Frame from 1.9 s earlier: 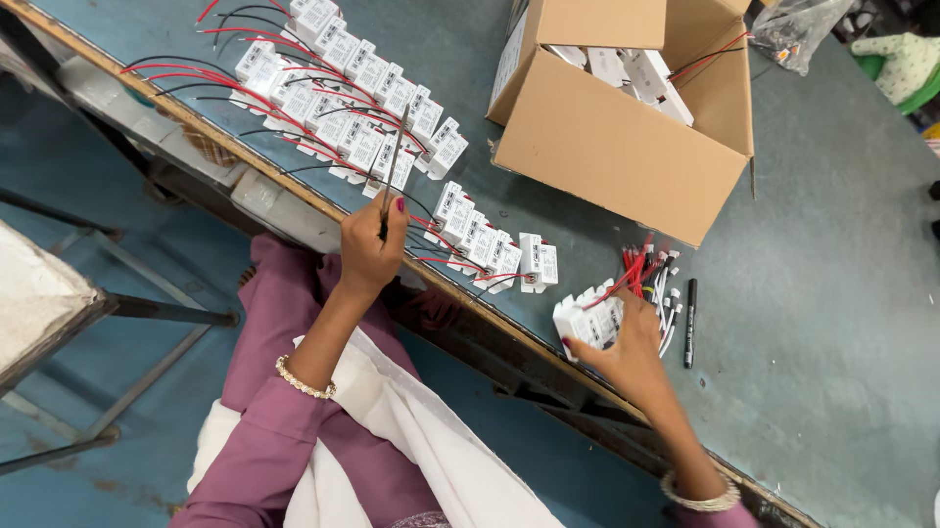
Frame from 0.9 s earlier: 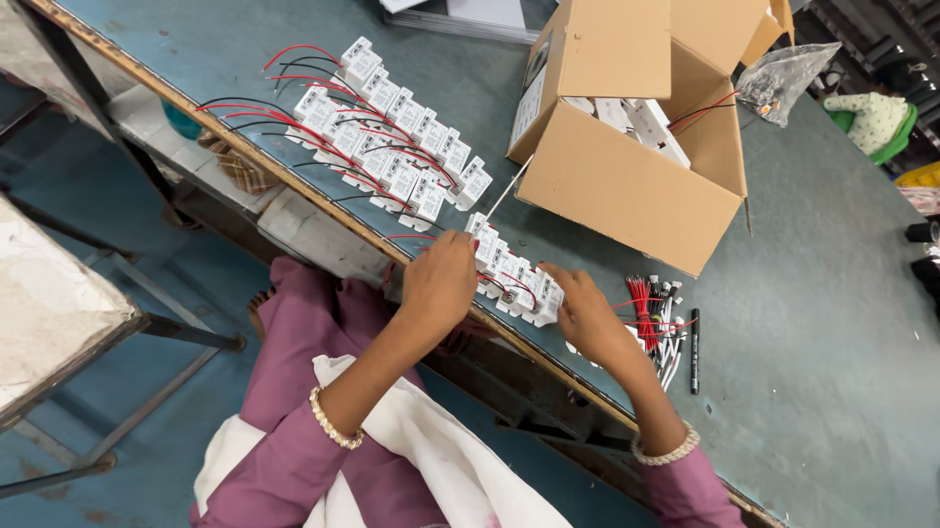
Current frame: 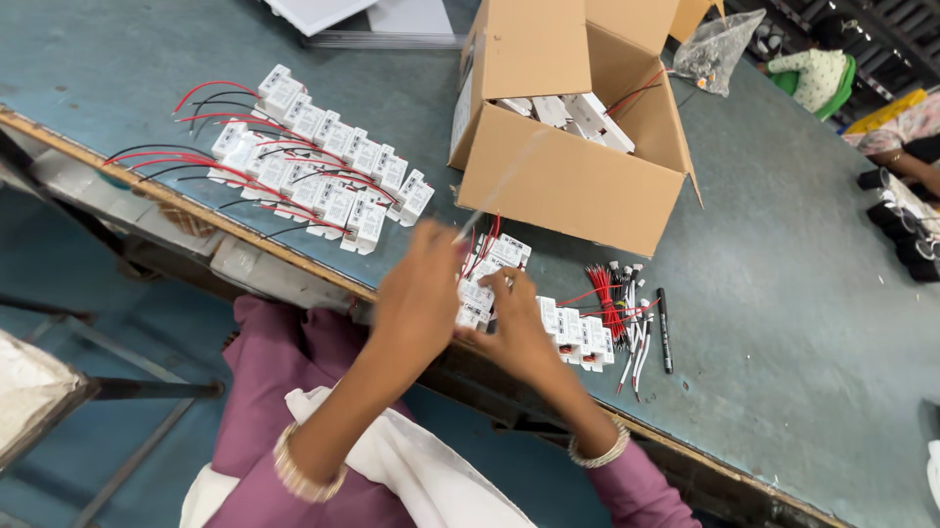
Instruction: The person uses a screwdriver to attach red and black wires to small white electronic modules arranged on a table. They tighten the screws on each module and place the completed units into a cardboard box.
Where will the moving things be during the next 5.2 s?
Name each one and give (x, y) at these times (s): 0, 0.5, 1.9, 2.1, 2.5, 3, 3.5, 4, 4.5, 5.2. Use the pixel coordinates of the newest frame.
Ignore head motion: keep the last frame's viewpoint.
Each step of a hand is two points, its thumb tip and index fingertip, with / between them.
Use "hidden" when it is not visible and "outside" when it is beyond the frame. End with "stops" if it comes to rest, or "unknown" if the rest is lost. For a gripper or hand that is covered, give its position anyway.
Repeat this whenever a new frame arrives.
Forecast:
green-handled screwdriver: (470, 224) (420, 313) (396, 254) (360, 256) (494, 394) (503, 333) (483, 339) (476, 313) (507, 393) (497, 382)
white electronic module: (470, 312) (430, 312) (434, 258) stops
white electronic module: (479, 290) (457, 298) (456, 276) stops
white electronic module: (492, 268) (481, 284) (482, 293) stops
white electronic module: (508, 252) (504, 270) (521, 313) (521, 313) (521, 313) (521, 313) (509, 319) (488, 307) stops
white electronic module: (545, 318) (545, 318) (545, 318) (545, 318) (545, 318) (545, 318) (534, 327) (519, 330) (514, 322) (514, 322)
white electronic module: (570, 333) (570, 333) (570, 333) (570, 333) (570, 333) (570, 333) (556, 338) (540, 340) stops
white connector cable: hidden hidden (622, 353) (667, 349) (566, 397) hidden hidden hidden (504, 403) (473, 376)
left hand: (449, 267)/(450, 254) (419, 330)/(423, 332) (410, 277)/(423, 288) (380, 268)/(398, 286) (511, 377)/(527, 358) (497, 352)/(499, 378) (493, 341)/(502, 349) (481, 331)/(489, 347) (492, 416)/(477, 439) (471, 360)/(472, 317)
right hand: (464, 333)/(485, 287) (486, 266)/(511, 258) (611, 378)/(619, 382) (688, 374)/(688, 376) (617, 401)/(616, 399) (594, 335)/(598, 322) (536, 336)/(548, 315) (526, 336)/(537, 320) (567, 388)/(562, 348) (501, 395)/(491, 380)

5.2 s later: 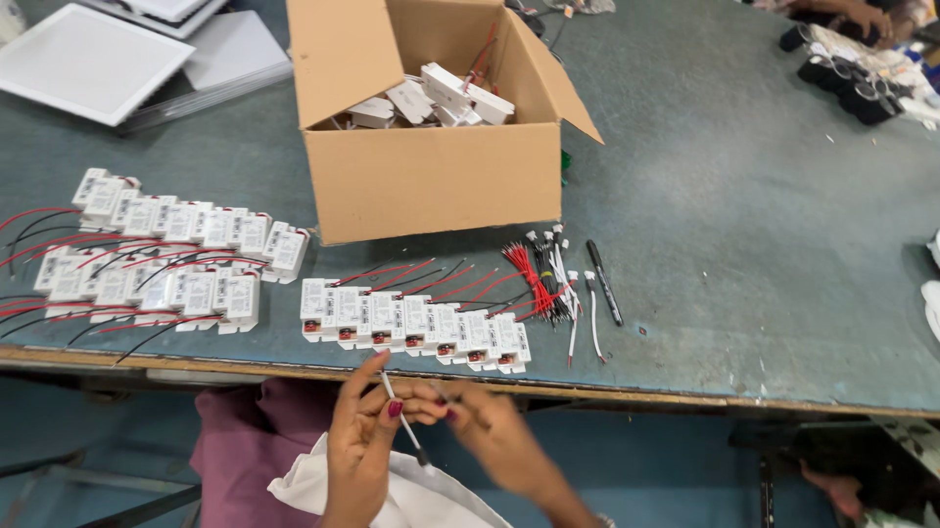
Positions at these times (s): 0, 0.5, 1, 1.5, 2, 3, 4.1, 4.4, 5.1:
green-handled screwdriver: (445, 402) (431, 436) (484, 399) (485, 400) (462, 414) (412, 469) (461, 347) (474, 332) (390, 421)
white connector cable: (402, 418) (379, 410) (396, 436) (421, 408) (411, 424) (356, 425) (427, 429) (430, 430) (391, 432)
left hand: (392, 405)/(384, 357) (364, 393)/(367, 366) (404, 395)/(417, 380) (423, 395)/(433, 383) (415, 383)/(424, 384) (352, 375)/(360, 375) (441, 432)/(440, 430) (431, 430)/(431, 426) (396, 417)/(402, 419)
right hand: (451, 415)/(439, 402) (411, 448)/(405, 441) (447, 381)/(432, 369) (448, 384)/(436, 375) (449, 371)/(439, 375) (400, 475)/(393, 490) (443, 400)/(441, 406) (461, 383)/(455, 384) (399, 466)/(398, 449)

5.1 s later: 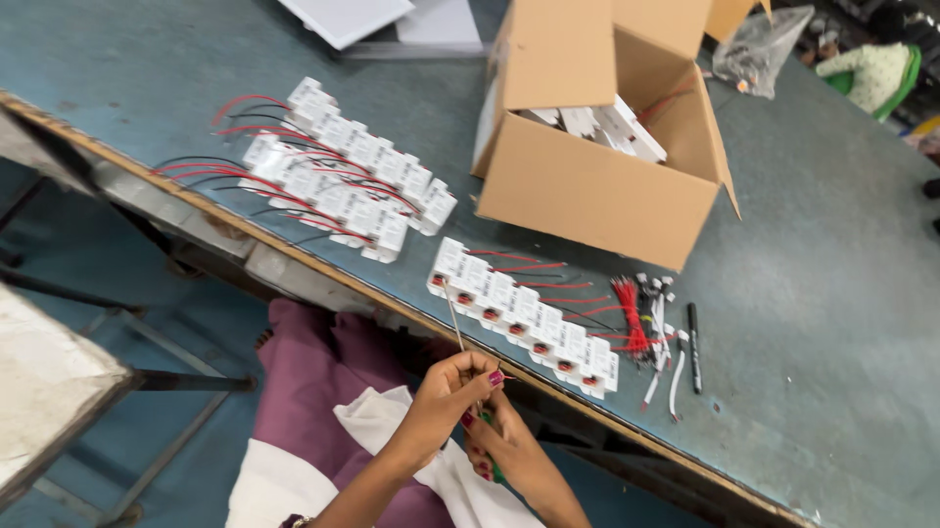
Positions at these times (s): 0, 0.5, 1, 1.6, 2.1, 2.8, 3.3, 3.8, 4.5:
green-handled screwdriver: (470, 381) (299, 394) (300, 385) (384, 288) (438, 303) (537, 330) (548, 338) (845, 468) (751, 416)
white connector cable: (485, 389) (311, 429) (304, 410) hidden hidden (539, 377) (578, 381) (577, 393) (583, 391)
left hand: (497, 377)/(496, 382) (311, 376)/(320, 370) (302, 357)/(310, 357) (420, 266)/(420, 263) unknown
right hand: (468, 423)/(465, 409) (313, 472)/(315, 431) (352, 473)/(345, 420) (554, 413)/(527, 380) (561, 344)/(548, 330) (532, 414)/(520, 398) (580, 424)/(579, 406) outside/(917, 499) (883, 441)/(792, 447)

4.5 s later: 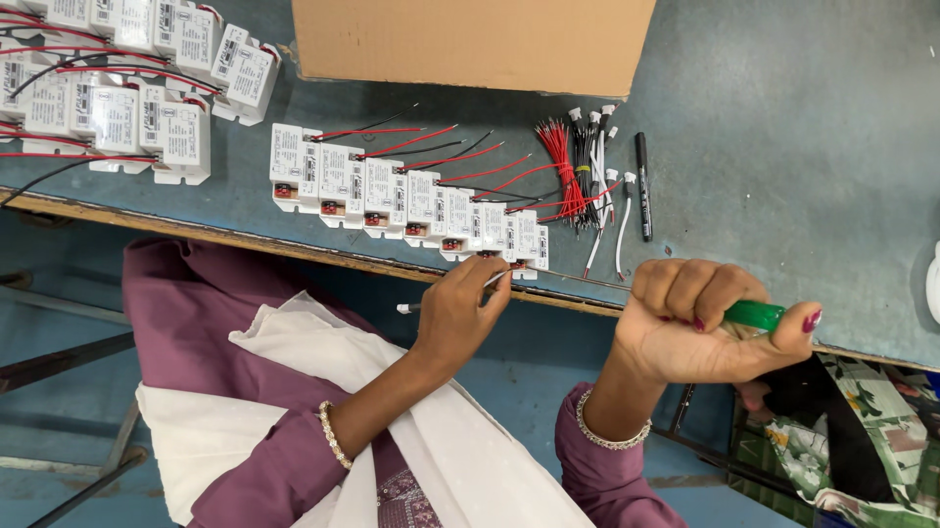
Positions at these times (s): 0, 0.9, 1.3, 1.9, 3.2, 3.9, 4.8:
green-handled screwdriver: (668, 299) (665, 300) (661, 298) (661, 300) (653, 299) (646, 293) (645, 292)
white connector cable: (477, 287) (471, 293) (461, 294) (467, 301) (465, 303) hidden hidden
right hand: (825, 323)/(713, 331) (818, 316)/(719, 327) (816, 318)/(714, 325) (826, 320)/(726, 331) (845, 318)/(716, 329) (804, 306)/(695, 319) (801, 307)/(693, 320)

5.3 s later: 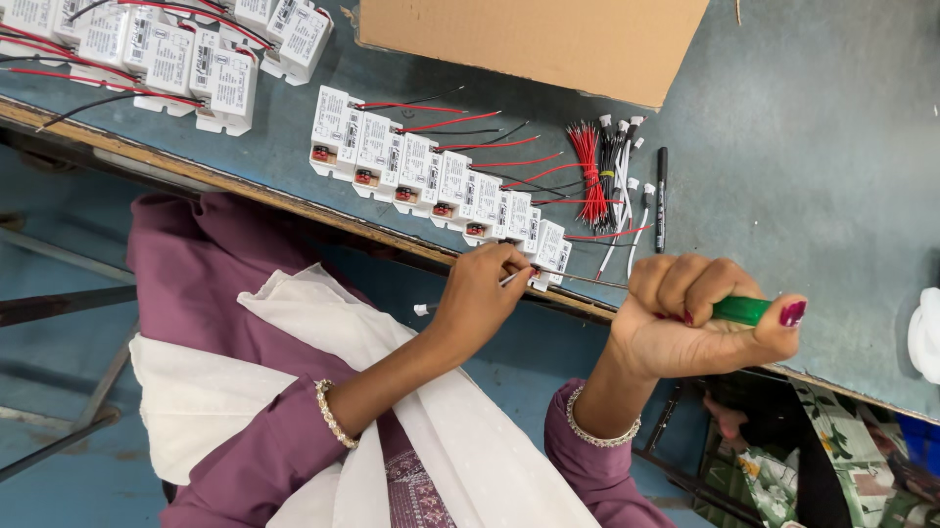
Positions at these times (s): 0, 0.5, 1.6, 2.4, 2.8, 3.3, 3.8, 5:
green-handled screwdriver: (661, 295) (660, 295) (658, 293) (599, 303) (601, 306) (593, 303) (668, 134) (801, 231)
white electronic module: (551, 255) (551, 255) (551, 255) (573, 248) (569, 246) (563, 243) outside hidden
white connector cable: (488, 290) (501, 280) (458, 289) hidden hidden hidden (587, 10) hidden
left hand: (530, 272)/(523, 268) (528, 269)/(514, 270) (528, 270)/(522, 264) (546, 277)/(545, 284) (539, 278)/(542, 286) (531, 281)/(534, 286) (440, 211)/(480, 203) (443, 223)/(450, 216)
right hand: (814, 320)/(707, 324) (808, 319)/(698, 329) (786, 302)/(684, 315) (581, 274)/(568, 283) (586, 277)/(563, 275) (578, 272)/(554, 270) outside/(723, 4) (814, 168)/(804, 171)

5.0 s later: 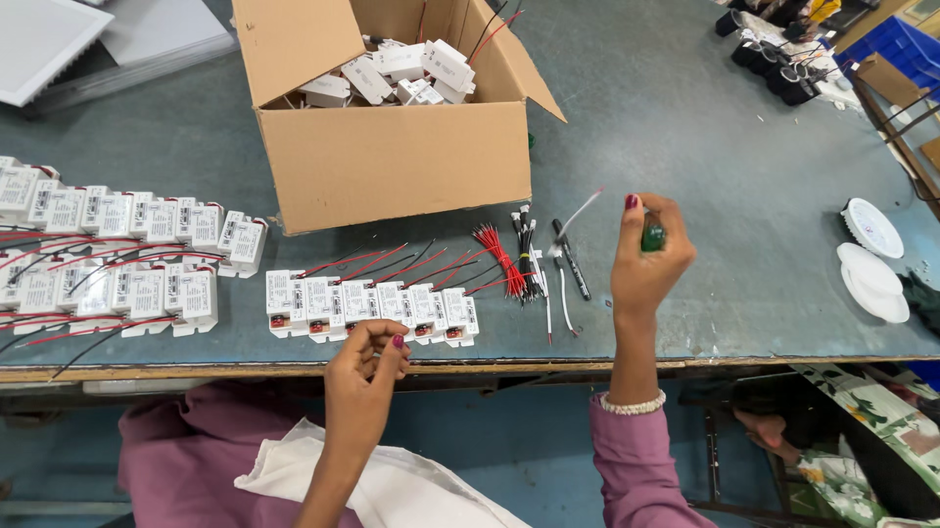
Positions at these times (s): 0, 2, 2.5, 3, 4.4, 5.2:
green-handled screwdriver: (652, 239) (472, 373) (465, 410) (489, 379) (557, 345) (552, 347)
white connector cable: (577, 216) (527, 226) stops
white connector cable: (564, 293) hidden (425, 380) (428, 376) (400, 385) (399, 388)
right hand: (632, 197)/(631, 201) (447, 384)/(443, 386) (429, 399)/(432, 390) (447, 364)/(444, 362) (687, 320)/(623, 351) (665, 317)/(604, 346)

